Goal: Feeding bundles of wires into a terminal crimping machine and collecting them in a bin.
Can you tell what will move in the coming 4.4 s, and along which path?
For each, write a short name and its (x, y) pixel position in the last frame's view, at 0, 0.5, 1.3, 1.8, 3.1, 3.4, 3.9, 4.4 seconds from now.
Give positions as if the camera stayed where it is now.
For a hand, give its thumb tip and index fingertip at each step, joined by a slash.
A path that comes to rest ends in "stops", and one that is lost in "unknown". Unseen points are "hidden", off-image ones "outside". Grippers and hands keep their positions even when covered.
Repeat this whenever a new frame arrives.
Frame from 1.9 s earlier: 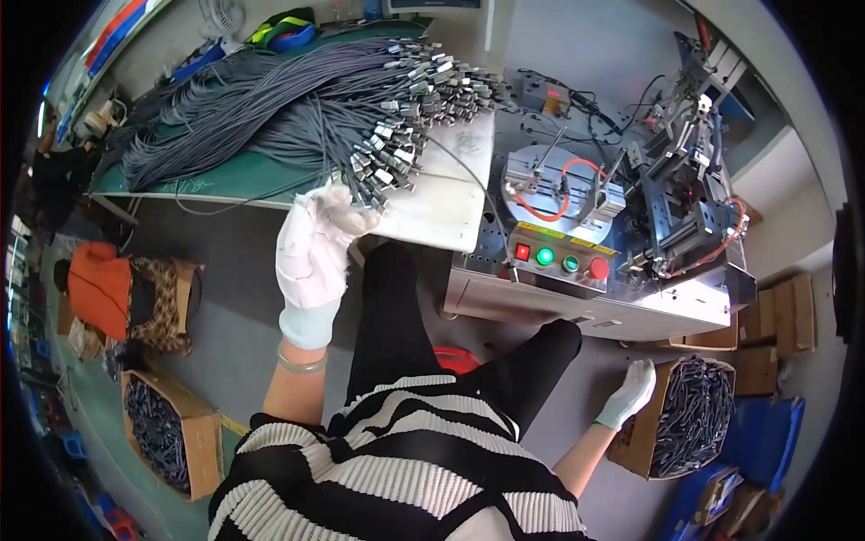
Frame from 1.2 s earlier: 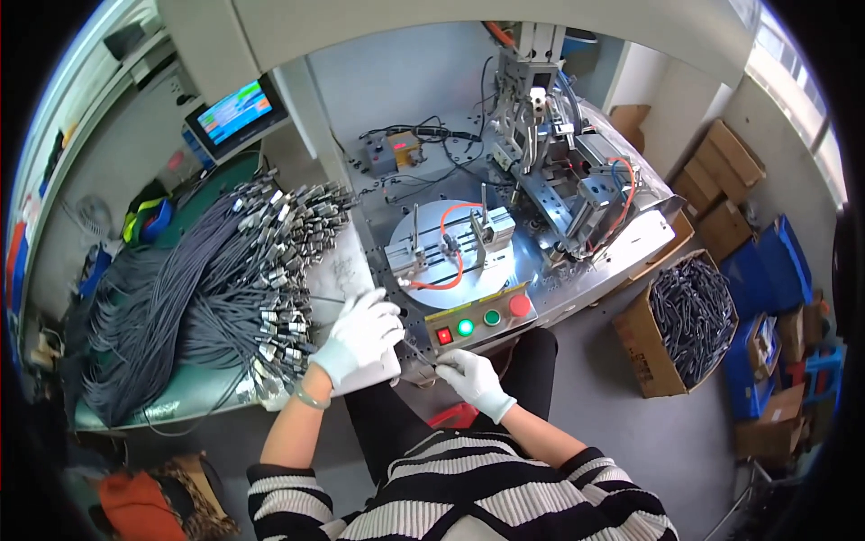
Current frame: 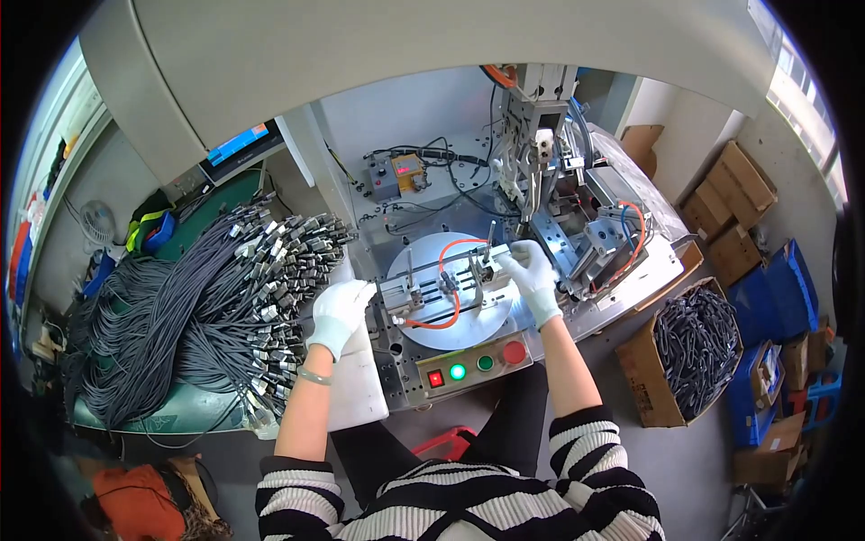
dark gray cable with metal connectors: (383, 283) (379, 323) (462, 247) (452, 245) hidden hidden hidden hidden
left hand: (367, 290)/(364, 293) (362, 328)/(370, 325) (440, 261)/(437, 251) (436, 328)/(432, 310) (581, 505)/(613, 496) (534, 436)/(552, 396) (468, 413)/(475, 383) (335, 375)/(336, 354)
right hand: (503, 259)/(510, 250) (584, 346)/(582, 337) (486, 266)/(488, 241) (475, 255)/(471, 237) (579, 381)/(577, 376) (564, 354)/(562, 351) (586, 399)/(583, 401) (347, 307)/(343, 289)

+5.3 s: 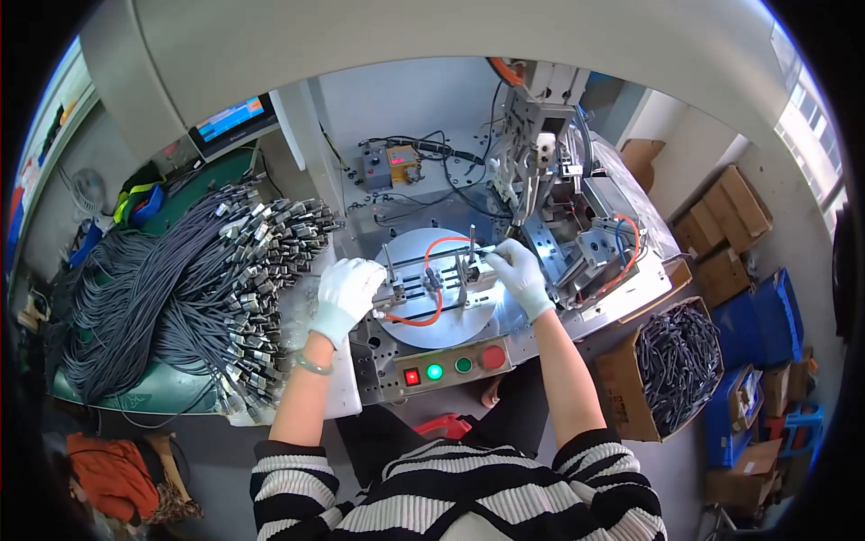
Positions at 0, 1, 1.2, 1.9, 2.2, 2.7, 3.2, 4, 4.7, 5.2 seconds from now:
dark gray cable with metal connectors: (392, 266) (377, 303) (375, 295) (432, 246) (434, 246) hidden hidden hidden hidden hidden
dark gray cable with metal connectors: hidden hidden hidden hidden hidden hidden (299, 269) (386, 282) (401, 324) (375, 304)
left hand: (379, 276)/(380, 275) (362, 316)/(366, 313) (358, 298)/(361, 295) (421, 258)/(416, 248) (412, 258)/(409, 251) (370, 284)/(369, 271) (286, 291)/(272, 268) (368, 289)/(370, 284) (366, 322)/(375, 324) (358, 313)/(361, 309)
right hand: (491, 260)/(494, 261) (553, 343)/(552, 338) (540, 340)/(539, 334) (459, 253)/(459, 238) (461, 252)/(459, 237) (449, 289)/(456, 281) (306, 280)/(313, 274) (496, 278)/(502, 276) (523, 312)/(526, 310) (552, 346)/(549, 344)

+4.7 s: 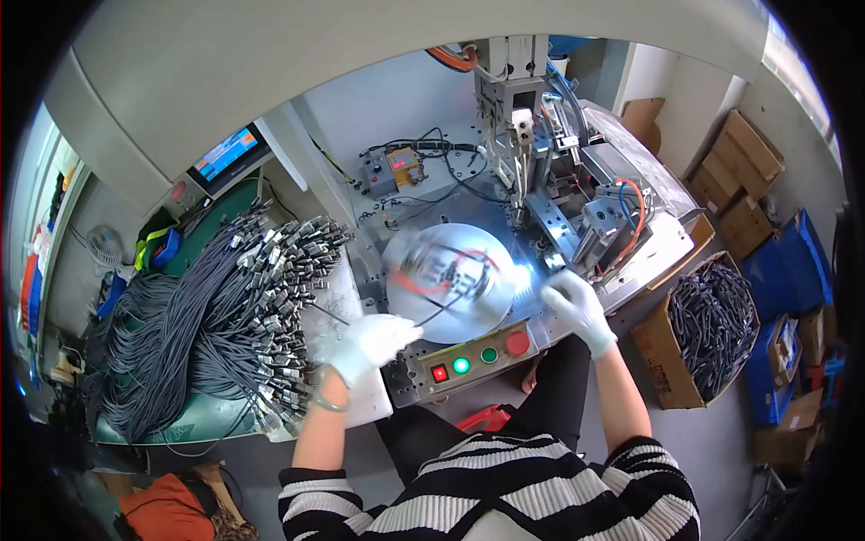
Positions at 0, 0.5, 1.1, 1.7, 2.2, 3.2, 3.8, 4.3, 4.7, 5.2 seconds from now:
dark gray cable with metal connectors: (424, 322) (397, 305) (447, 241) (447, 239) hidden hidden hidden hidden hidden hidden
dark gray cable with metal connectors: hidden hidden hidden hidden hidden (398, 284) (389, 290) (400, 310) (434, 269) (443, 242)
left hand: (390, 324)/(400, 325) (381, 317)/(385, 312) (426, 248)/(424, 239) (426, 257)/(426, 249) (348, 286)/(348, 275) (380, 295)/(383, 288) (370, 302)/(376, 299) (383, 320)/(387, 317) (382, 286)/(385, 283) (423, 262)/(421, 255)
right hand: (546, 294)/(548, 292) (577, 326)/(574, 324) (474, 252)/(474, 228) (475, 243)/(478, 224) (385, 302)/(394, 293) (511, 270)/(516, 271) (507, 256)/(517, 259) (557, 306)/(561, 304) (542, 306)/(545, 300) (470, 251)/(473, 228)

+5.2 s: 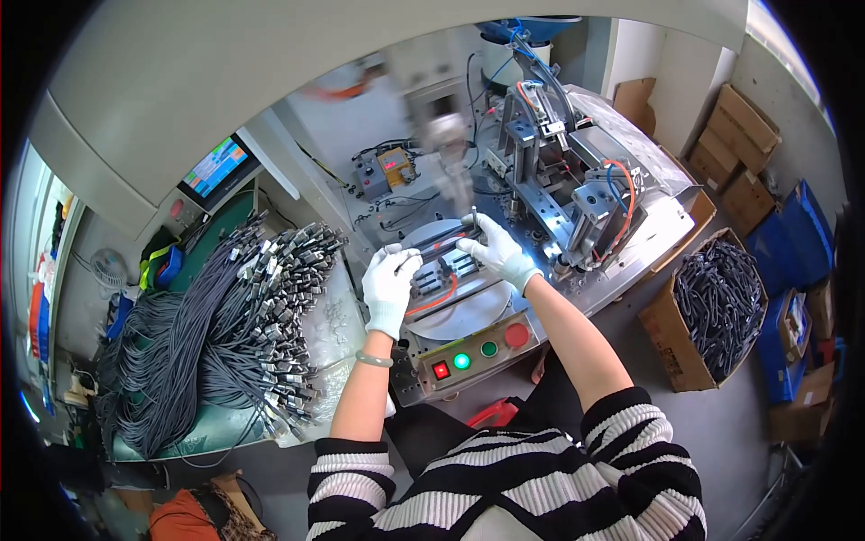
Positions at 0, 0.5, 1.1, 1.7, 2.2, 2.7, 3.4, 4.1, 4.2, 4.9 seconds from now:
dark gray cable with metal connectors: hidden hidden (294, 316) (384, 289) (393, 272) (373, 284) (388, 317) (438, 231) (450, 236) hidden
left hand: (416, 262)/(414, 255) (417, 259)/(414, 253) (313, 345)/(314, 332) (370, 306)/(372, 301) (382, 282)/(382, 281) (364, 296)/(366, 297) (372, 327)/(379, 327) (412, 254)/(413, 247) (420, 256)/(427, 250) (400, 280)/(388, 262)
right hand: (463, 247)/(465, 224) (467, 240)/(473, 221) (299, 315)/(301, 309) (493, 262)/(497, 270) (496, 234)/(502, 245) (487, 246)/(496, 250) (540, 276)/(545, 276) (470, 241)/(469, 213) (481, 236)/(477, 212) (434, 254)/(427, 237)

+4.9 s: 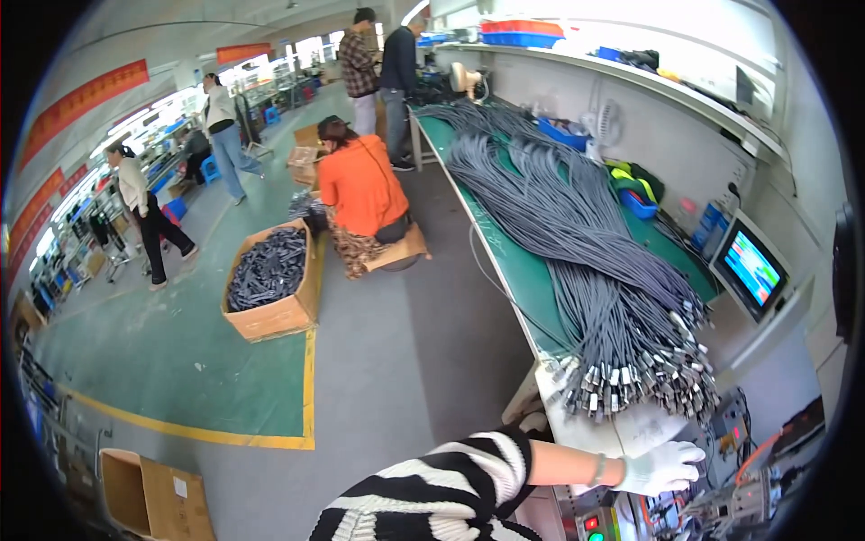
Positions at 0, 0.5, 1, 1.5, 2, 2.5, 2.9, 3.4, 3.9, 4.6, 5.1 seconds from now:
dark gray cable with metal connectors: hidden hidden hidden (624, 383) (661, 466) (664, 469) (628, 487) (636, 472) (689, 508) (690, 495) hidden
left hand: (673, 484)/(688, 471) (605, 404)/(611, 343) (624, 405)/(624, 346) (615, 396)/(616, 345) (660, 463)/(673, 456) (656, 461)/(658, 459) (626, 462)/(627, 465) (632, 461)/(629, 464) (683, 496)/(687, 494) (673, 480)/(682, 474) (647, 436)/(660, 429)
right hand: (670, 495)/(682, 484) (644, 388)/(657, 372) (650, 380)/(656, 374) (634, 381)/(637, 382) outside (681, 535)/(678, 538) outside outside outside/(684, 539) (680, 523)/(692, 518) (648, 475)/(663, 470)

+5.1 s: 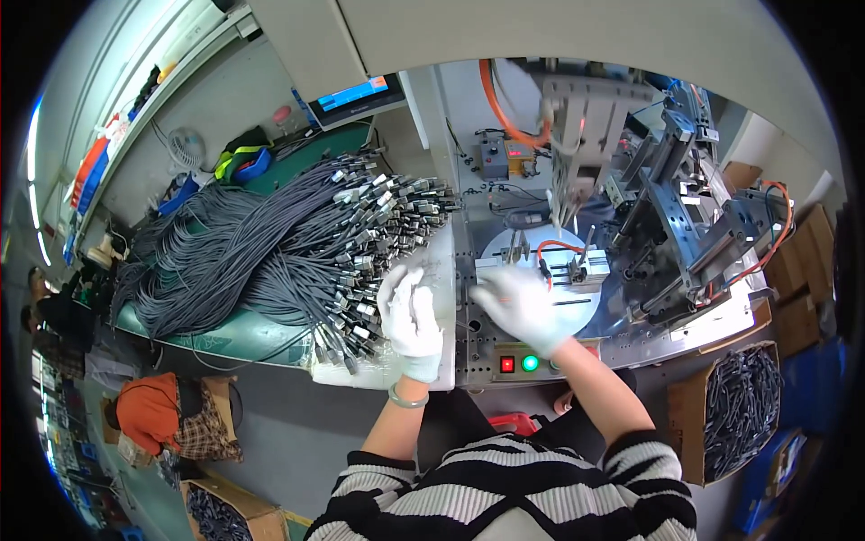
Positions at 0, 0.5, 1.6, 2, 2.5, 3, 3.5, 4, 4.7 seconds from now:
dark gray cable with metal connectors: hidden (462, 286) (482, 299) (480, 276) (555, 241) (555, 240) hidden hidden hidden
dark gray cable with metal connectors: hidden hidden hidden hidden hidden hidden hidden (439, 280) (489, 258)
left hand: (424, 293)/(424, 275) (442, 282)/(447, 264) (468, 299)/(469, 301) (461, 286)/(463, 285) (528, 232)/(529, 223) (527, 250)/(530, 240) (443, 270)/(445, 246) (425, 270)/(425, 250) (472, 276)/(478, 269)
right hand: (482, 293)/(486, 273) (482, 295)/(490, 285) (626, 316)/(628, 312) (631, 318)/(632, 314) (572, 255)/(586, 231) (574, 252)/(582, 235) (491, 290)/(496, 283) (455, 289)/(463, 283) (604, 262)/(605, 260)

